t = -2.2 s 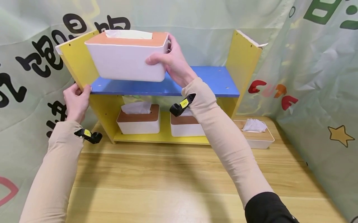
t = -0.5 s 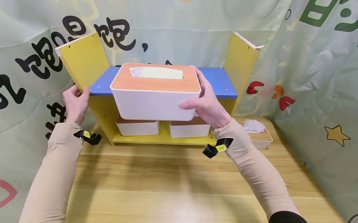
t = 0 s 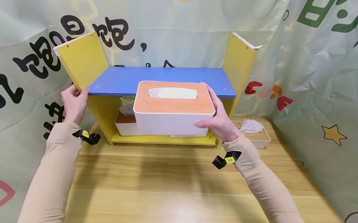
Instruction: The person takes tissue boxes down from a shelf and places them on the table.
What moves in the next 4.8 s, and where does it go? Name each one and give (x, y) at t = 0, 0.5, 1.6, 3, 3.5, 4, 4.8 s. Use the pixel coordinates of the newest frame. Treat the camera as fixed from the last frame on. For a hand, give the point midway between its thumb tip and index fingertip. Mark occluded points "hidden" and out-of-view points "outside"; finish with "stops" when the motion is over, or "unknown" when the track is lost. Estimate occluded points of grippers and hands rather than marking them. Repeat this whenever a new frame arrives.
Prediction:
large white tissue box with wooden lid: (174, 108) (189, 126) (214, 151) (261, 164) (260, 161) stops
right hand: (201, 101) (211, 120) (236, 148) (285, 163) (284, 163) (284, 162) (281, 150)

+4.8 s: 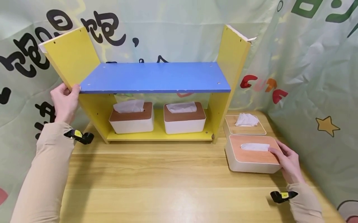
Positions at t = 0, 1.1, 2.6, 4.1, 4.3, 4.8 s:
right hand: (276, 144) (277, 142) (284, 140) (205, 116) (205, 111) (202, 106)

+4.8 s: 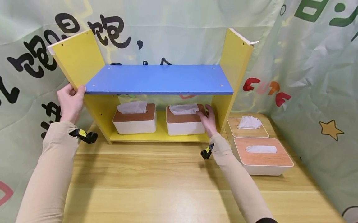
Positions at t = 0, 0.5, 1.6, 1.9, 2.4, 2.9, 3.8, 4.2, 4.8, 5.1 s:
right hand: (205, 107) (204, 108) (202, 111) (201, 115) (202, 117) (201, 117) (201, 117) (201, 118) stops

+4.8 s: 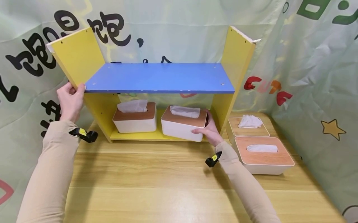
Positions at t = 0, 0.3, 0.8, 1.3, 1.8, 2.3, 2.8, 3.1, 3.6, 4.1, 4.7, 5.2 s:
white tissue box with wooden lid: (184, 123) (184, 124) (185, 124) (185, 127) (186, 131) (188, 137) (191, 142) (192, 145) (191, 151) (191, 153) stops
right hand: (203, 119) (203, 120) (204, 121) (205, 124) (206, 127) (208, 134) (210, 139) (211, 143) (210, 148) (210, 150) stops

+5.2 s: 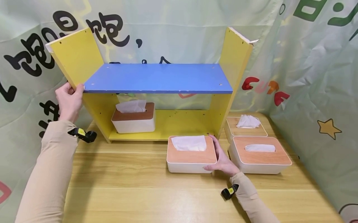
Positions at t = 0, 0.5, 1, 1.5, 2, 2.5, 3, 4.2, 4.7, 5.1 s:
right hand: (210, 151) (210, 152) (211, 152) (211, 151) (211, 151) (213, 148) (215, 140) (184, 125) (168, 116) (162, 112)

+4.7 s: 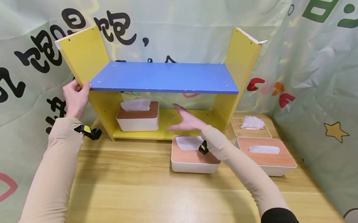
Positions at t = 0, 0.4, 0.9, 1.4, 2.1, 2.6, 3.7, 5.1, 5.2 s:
white tissue box with wooden lid: (138, 116) (138, 116) (138, 116) (137, 116) (138, 116) (138, 116) (138, 118) (131, 143) (130, 145)
right hand: (173, 115) (166, 111) (161, 112) (157, 112) (155, 111) (155, 111) (155, 112) (152, 139) (151, 141)

